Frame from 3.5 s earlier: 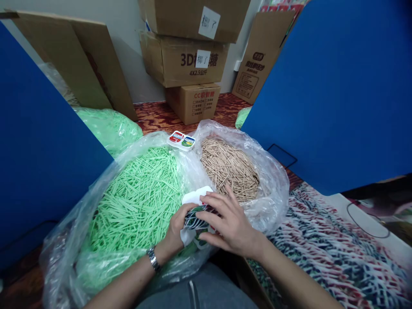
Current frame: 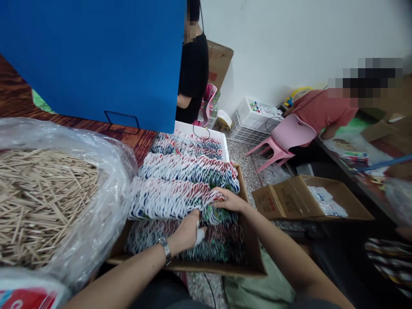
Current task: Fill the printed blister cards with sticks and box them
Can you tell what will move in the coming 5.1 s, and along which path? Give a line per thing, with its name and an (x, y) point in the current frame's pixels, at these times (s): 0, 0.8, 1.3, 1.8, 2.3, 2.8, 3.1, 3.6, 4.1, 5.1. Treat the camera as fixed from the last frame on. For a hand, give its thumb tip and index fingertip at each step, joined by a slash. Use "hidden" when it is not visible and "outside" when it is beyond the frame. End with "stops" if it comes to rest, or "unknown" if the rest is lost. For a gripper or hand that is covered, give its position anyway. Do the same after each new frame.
left hand: (203, 230)/(204, 222) (202, 240)/(212, 220) (202, 245)/(209, 228) (198, 262)/(200, 252) (181, 273)/(184, 262) outside outside outside unknown
right hand: (214, 207)/(211, 197) (210, 203)/(212, 186) (217, 205)/(219, 196) (213, 200)/(215, 190) (207, 206)/(208, 196) outside outside outside outside outside

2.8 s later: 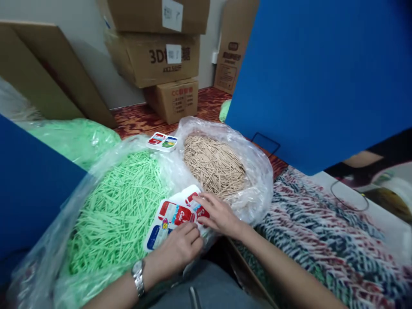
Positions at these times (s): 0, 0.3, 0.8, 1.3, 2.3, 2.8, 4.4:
red and green printed packet: (175, 220) (174, 217) (179, 214) (181, 205) (184, 207) (190, 210) (191, 211)
left hand: (201, 244)/(202, 244) (194, 242)/(190, 245) (191, 238)/(191, 242) (182, 209)/(161, 188) (194, 209)/(192, 212) (198, 214)/(197, 215) (197, 216)/(197, 216)
right hand: (200, 218)/(193, 198) (172, 205)/(168, 189) (169, 198)/(168, 194) (187, 184)/(190, 187) (191, 193)/(192, 199) (194, 170)/(190, 162) (207, 175)/(205, 175)

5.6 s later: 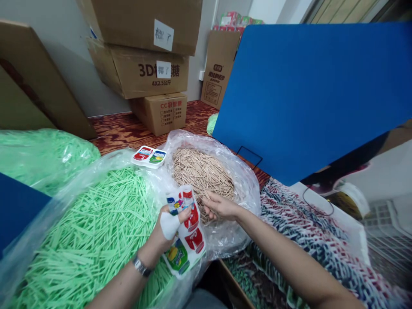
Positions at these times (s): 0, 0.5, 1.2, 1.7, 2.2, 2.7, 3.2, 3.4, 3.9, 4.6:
red and green printed packet: (183, 208) (178, 225) (179, 225) (180, 224) (172, 222) (165, 223) (139, 241) (112, 231) outside outside
bunch of brown sticks: (206, 204) (206, 196) (210, 199) (211, 183) (179, 213) hidden hidden hidden hidden hidden
bunch of green sticks: hidden hidden hidden hidden hidden hidden hidden hidden (66, 263) (69, 251)
left hand: (193, 210)/(192, 208) (188, 230)/(188, 229) (191, 231)/(189, 232) (187, 228)/(185, 227) (179, 226)/(177, 230) (169, 228)/(166, 218) (150, 243)/(149, 256) (108, 249)/(103, 258) outside outside
right hand: (201, 200)/(205, 206) (204, 197)/(203, 199) (207, 194)/(205, 197) (208, 185)/(201, 185) (186, 211)/(180, 194) (178, 211)/(171, 208) (140, 237)/(149, 238) (125, 222)/(113, 213) (43, 286)/(71, 256) (66, 258)/(79, 257)

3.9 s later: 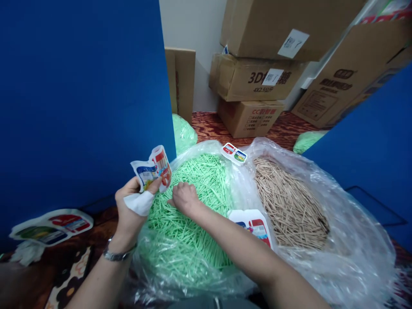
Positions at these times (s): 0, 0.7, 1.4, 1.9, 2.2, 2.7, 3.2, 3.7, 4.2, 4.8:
red and green printed packet: (153, 173) (154, 166) (190, 173) (175, 174) (179, 184) (203, 194) (208, 200) (210, 201) (208, 201) (210, 191)
bunch of green sticks: (175, 196) (185, 189) (190, 205) (204, 182) (214, 175) (245, 161) (235, 173) (233, 185) (214, 194) hidden
left hand: (161, 181)/(156, 177) (162, 176)/(158, 173) (192, 179)/(183, 188) (180, 181)/(178, 178) (185, 190)/(183, 187) (205, 205)/(200, 210) (208, 208)/(205, 215) (205, 208)/(207, 213) (207, 207)/(208, 210) (199, 195)/(197, 195)
right hand: (166, 200)/(176, 193) (184, 192)/(186, 196) (192, 211)/(194, 216) (205, 185)/(205, 186) (211, 170)/(210, 174) (244, 155)/(236, 158) (227, 175)/(220, 177) (227, 186)/(220, 186) (223, 195)/(214, 178) (224, 183)/(221, 183)

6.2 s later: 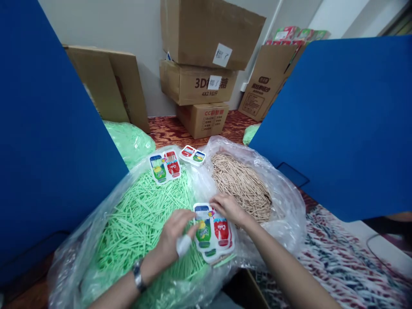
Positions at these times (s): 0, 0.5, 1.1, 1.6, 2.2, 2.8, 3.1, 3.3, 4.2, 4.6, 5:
red and green printed packet: (212, 227) (210, 225) (211, 223) (214, 232) (214, 230) (213, 229) (213, 225) (215, 221) (226, 205) (223, 205) (222, 201)
bunch of brown sticks: hidden hidden hidden hidden (229, 191) (242, 192) (241, 192) (244, 194) (261, 176) (242, 183) (234, 193)
left hand: (188, 214)/(188, 204) (206, 230)/(191, 199) (214, 234)/(207, 238) (222, 245)/(214, 253) (221, 243)/(212, 250) (221, 241)/(214, 247) (219, 236)/(214, 239) unknown
right hand: (212, 206)/(212, 206) (209, 206)/(207, 209) (214, 222)/(210, 222) (225, 192)/(231, 188) (227, 193)/(229, 189) (241, 183)/(236, 186) (236, 185)/(235, 190) (241, 181)/(237, 186) (261, 174)/(252, 176) (240, 187)/(230, 186) (244, 184)/(237, 172)

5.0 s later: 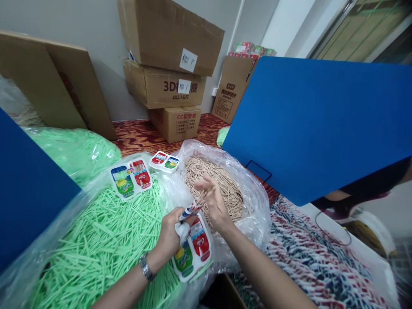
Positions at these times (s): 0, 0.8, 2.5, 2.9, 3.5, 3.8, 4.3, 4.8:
red and green printed packet: (190, 212) (184, 214) (50, 223) (43, 226) (41, 223) (31, 222) (26, 223) (33, 222)
bunch of green sticks: hidden hidden hidden hidden (116, 228) (119, 208) (115, 214) (117, 231)
left hand: (193, 217)/(190, 223) (188, 218)/(183, 223) (70, 232)/(64, 233) (56, 234)/(52, 231) (55, 233)/(51, 229) (47, 231)/(43, 226) (45, 232)/(41, 228) (50, 231)/(48, 225)
right hand: (210, 191)/(205, 178) (208, 184)/(196, 185) (118, 231)/(117, 214) (112, 255)/(118, 236) (114, 234)/(117, 232) (115, 214)/(120, 212) (111, 216)/(117, 217) (115, 253)/(119, 231)

